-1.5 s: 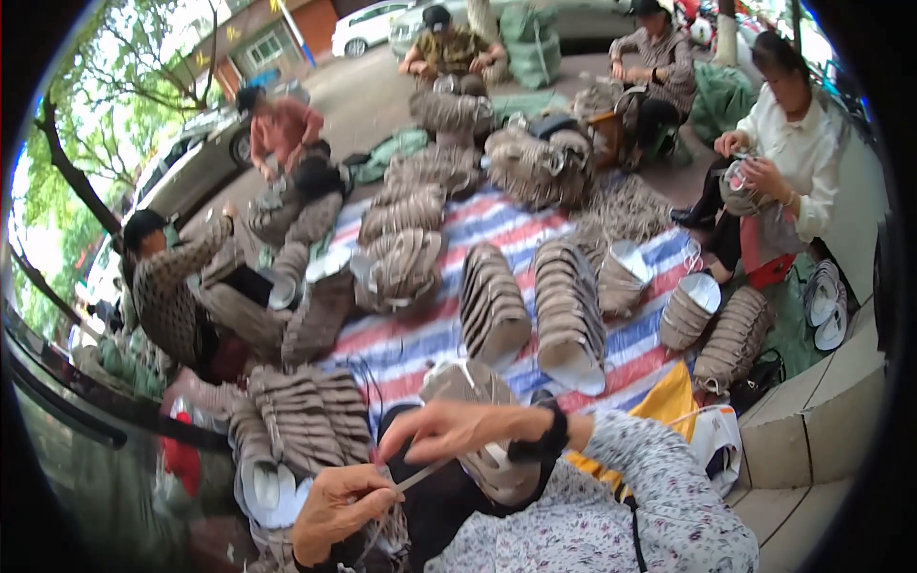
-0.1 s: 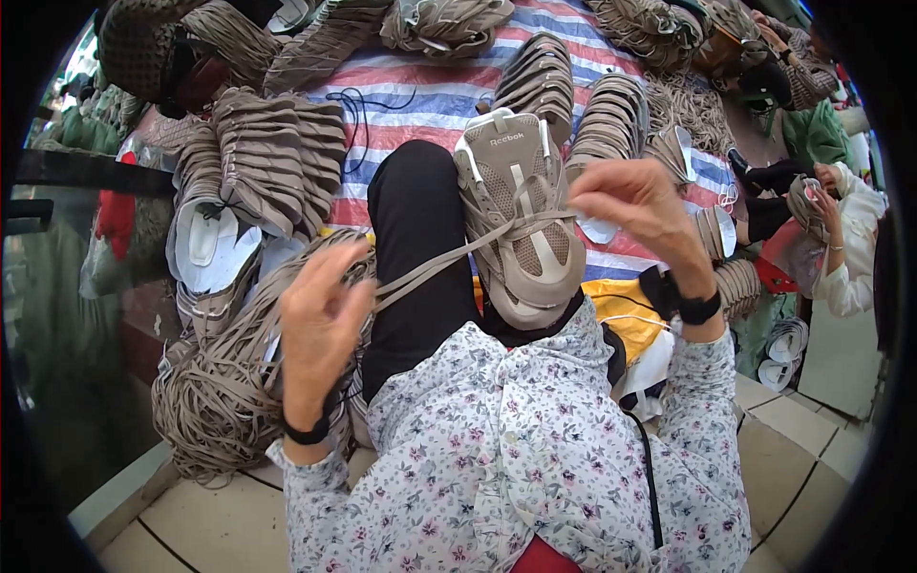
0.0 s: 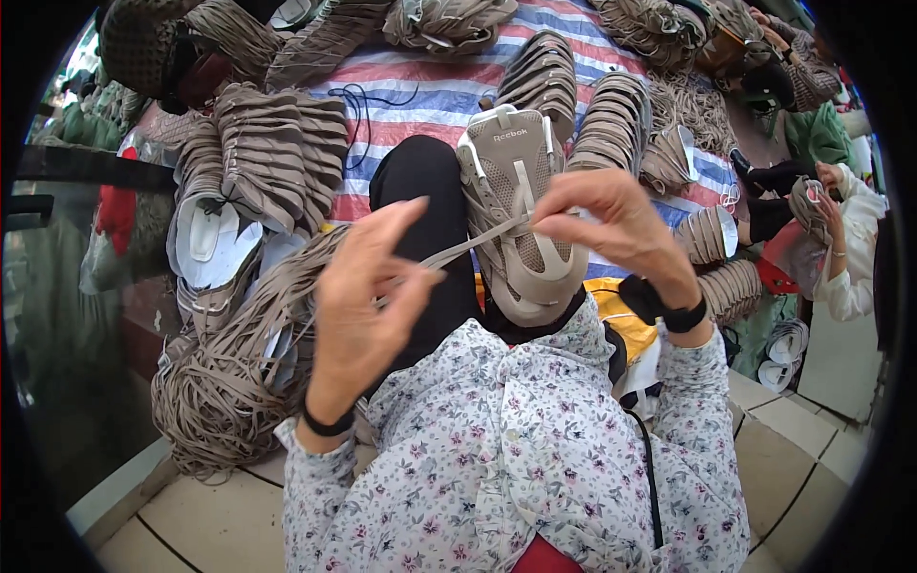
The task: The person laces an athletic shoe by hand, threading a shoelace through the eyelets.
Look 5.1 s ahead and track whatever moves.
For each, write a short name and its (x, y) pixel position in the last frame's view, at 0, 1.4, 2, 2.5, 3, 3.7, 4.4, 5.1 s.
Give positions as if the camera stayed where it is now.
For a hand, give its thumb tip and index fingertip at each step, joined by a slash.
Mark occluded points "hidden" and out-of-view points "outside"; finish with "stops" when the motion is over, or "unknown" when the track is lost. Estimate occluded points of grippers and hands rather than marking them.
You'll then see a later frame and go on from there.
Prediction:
taupe Reebok shoe upper: (521, 215) (498, 218) (505, 224) (515, 222) (519, 222) (514, 222) (490, 216) (490, 216)
flat taupe shoelace: (499, 231) (494, 231) (492, 232) (492, 238) (498, 239) (520, 215) (485, 224) (478, 221)
left hand: (419, 270)/(414, 203) (486, 225)/(470, 241) (473, 229)/(485, 213) (487, 251)/(483, 225) (490, 243)/(482, 225) (507, 213)/(505, 203) (168, 234)/(176, 229) (251, 237)/(249, 227)
right hand: (543, 229)/(539, 225) (507, 229)/(514, 226) (513, 197)/(517, 191) (500, 220)/(500, 215) (503, 225)/(504, 216) (527, 156)/(542, 150) (538, 210)/(546, 208) (681, 243)/(681, 246)

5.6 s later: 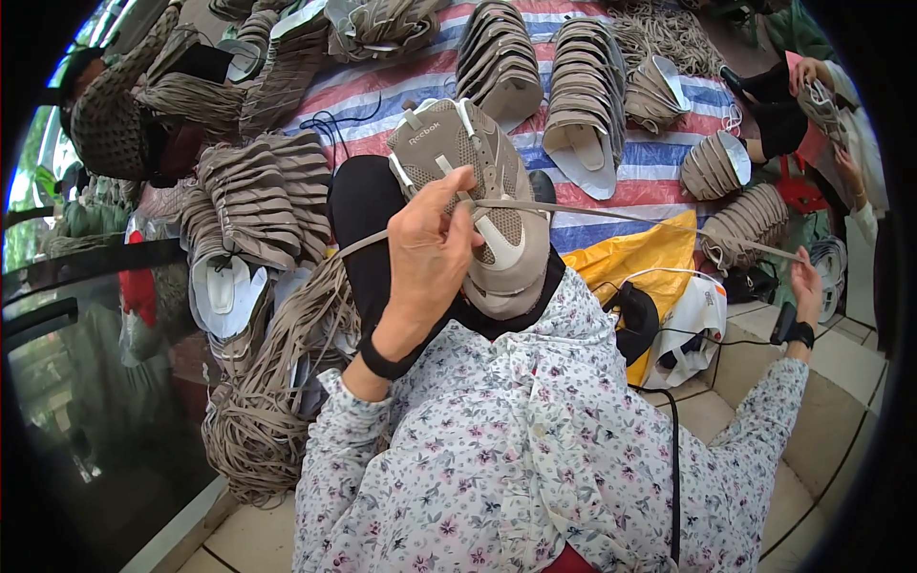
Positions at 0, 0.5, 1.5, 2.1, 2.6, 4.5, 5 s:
taupe Reebok shoe upper: (476, 208) (464, 210) (469, 216) (465, 217) (455, 219) (502, 201) (511, 197)
left hand: (467, 206)/(472, 167) (479, 191)/(477, 169) (486, 201)/(481, 180) (478, 191)/(482, 178) (470, 193)/(469, 188) (91, 407)/(91, 409) (216, 225)/(218, 209)
right hand: (803, 261)/(800, 248) (775, 207)/(768, 196) (515, 197)/(514, 205) (497, 198)/(505, 201) (506, 217)/(510, 202) (513, 178)/(504, 162) (622, 94)/(617, 95)

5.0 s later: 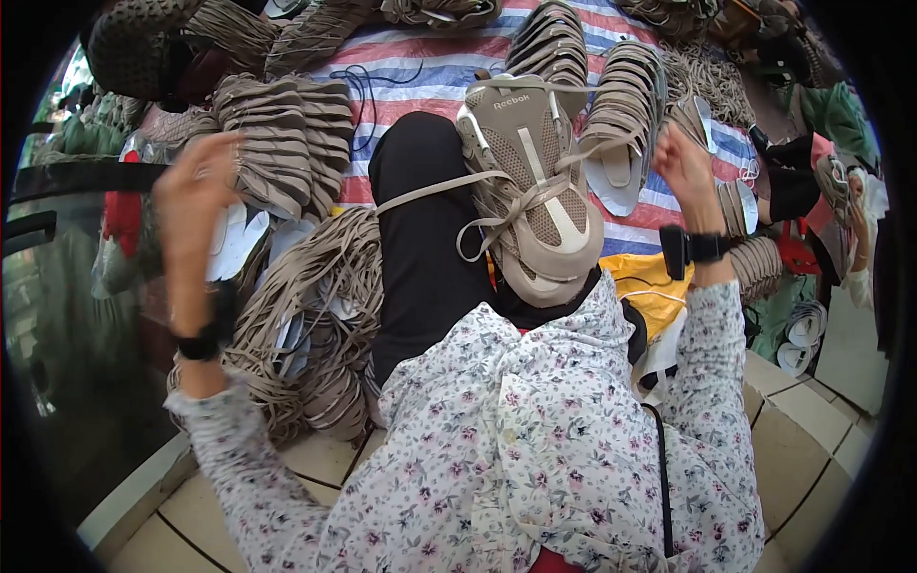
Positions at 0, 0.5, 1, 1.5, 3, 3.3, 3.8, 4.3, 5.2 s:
taupe Reebok shoe upper: (533, 192) (521, 193) (523, 195) (519, 197) stops
flat taupe shoelace: (527, 198) (484, 186) (518, 191) (520, 195) (553, 185) (552, 182) (543, 180) (514, 191) (504, 191)
left hand: (222, 163)/(227, 145) (494, 238)/(487, 218) (491, 223)/(498, 219) (499, 245)/(491, 221) (541, 174)/(535, 162) (537, 175)/(530, 165) (539, 197)/(531, 161) (420, 181)/(445, 172) (452, 232)/(464, 180)
right hand: (663, 119)/(657, 119) (505, 178)/(510, 174) (588, 94)/(580, 98) (637, 65)/(634, 68) (668, 256)/(667, 256) (583, 179)/(579, 158) (573, 176)/(565, 173) (604, 158)/(603, 163) (542, 216)/(541, 218)

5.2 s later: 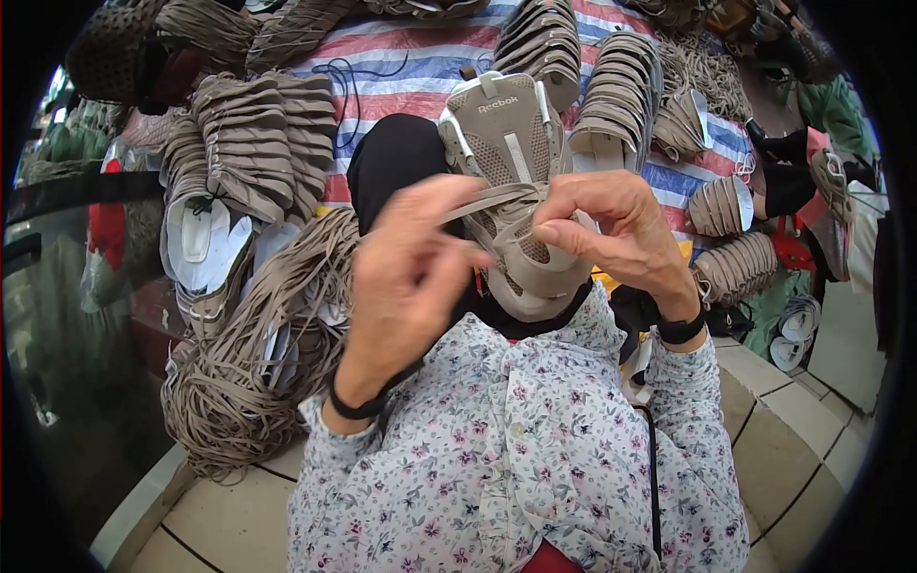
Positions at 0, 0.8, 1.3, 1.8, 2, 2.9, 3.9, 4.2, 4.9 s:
flat taupe shoelace: (504, 201) (508, 220) (500, 214) (499, 214) (499, 214) (494, 214) (526, 186) stops
left hand: (448, 242)/(461, 187) (482, 207)/(488, 225) (493, 199)/(489, 232) (478, 202)/(481, 229) (473, 197)/(475, 222) (464, 191)/(474, 172) (515, 200)/(505, 194) (513, 200)/(508, 193) (501, 206)/(500, 187)
right hand: (544, 228)/(543, 229) (524, 180)/(528, 174) (500, 187)/(496, 186) (500, 195)/(498, 188) (498, 195)/(501, 193) (502, 194)/(493, 189) (535, 162)/(538, 148) (536, 161)/(544, 153) (534, 166)/(535, 157)

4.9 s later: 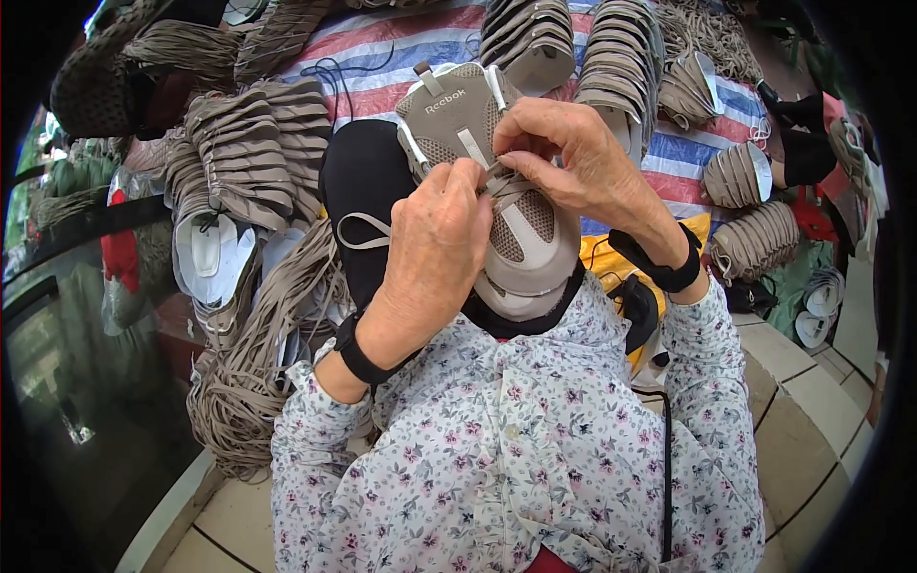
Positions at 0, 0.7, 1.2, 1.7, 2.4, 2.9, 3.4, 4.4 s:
flat taupe shoelace: (502, 180) (500, 177) (489, 186) (484, 186) (496, 182) (501, 178) (502, 175) (503, 170)
left hand: (484, 200)/(480, 181) (481, 201)/(474, 192) (454, 202)/(452, 207) (449, 212)/(452, 197) (440, 188)/(452, 158) (445, 181)/(459, 161) stops
right hand: (513, 155)/(514, 145) (532, 122)/(532, 117) (591, 77)/(566, 80) (759, 42)/(742, 31) (549, 181)/(557, 172) (568, 166)/(562, 160) (560, 122)/(552, 119) (667, 181)/(667, 182)

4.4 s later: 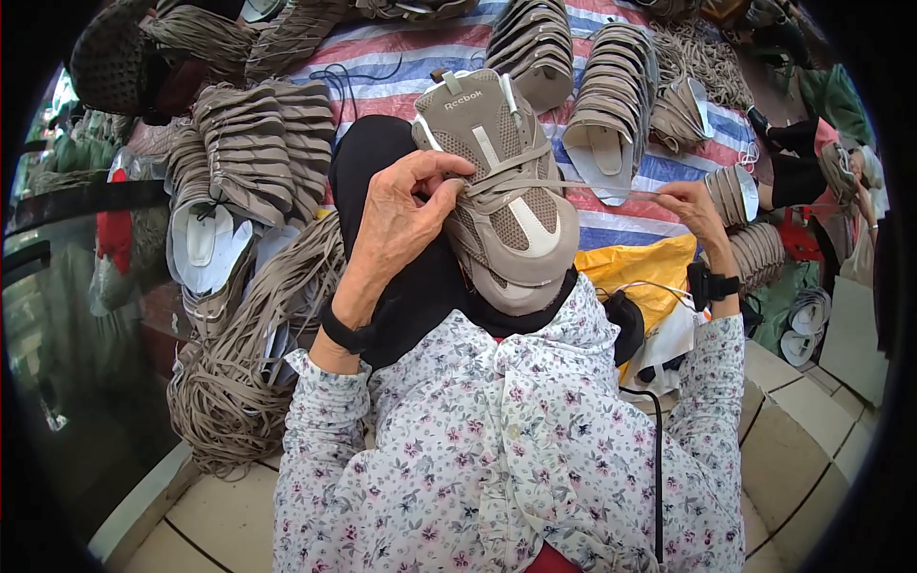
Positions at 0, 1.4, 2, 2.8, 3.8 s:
taupe Reebok shoe upper: (500, 191) (478, 191) (487, 191) (499, 192) (504, 192)
flat taupe shoelace: (504, 180) (506, 171) (513, 157) (499, 178) (489, 179)
left hand: (455, 183)/(466, 169) (485, 144)/(484, 132) (497, 163)/(501, 143) (467, 150)/(473, 142) unknown
right hand: (659, 199)/(658, 201) (572, 173)/(567, 173) (526, 157)/(528, 149) (533, 193)/(537, 175) (526, 172)/(552, 191)

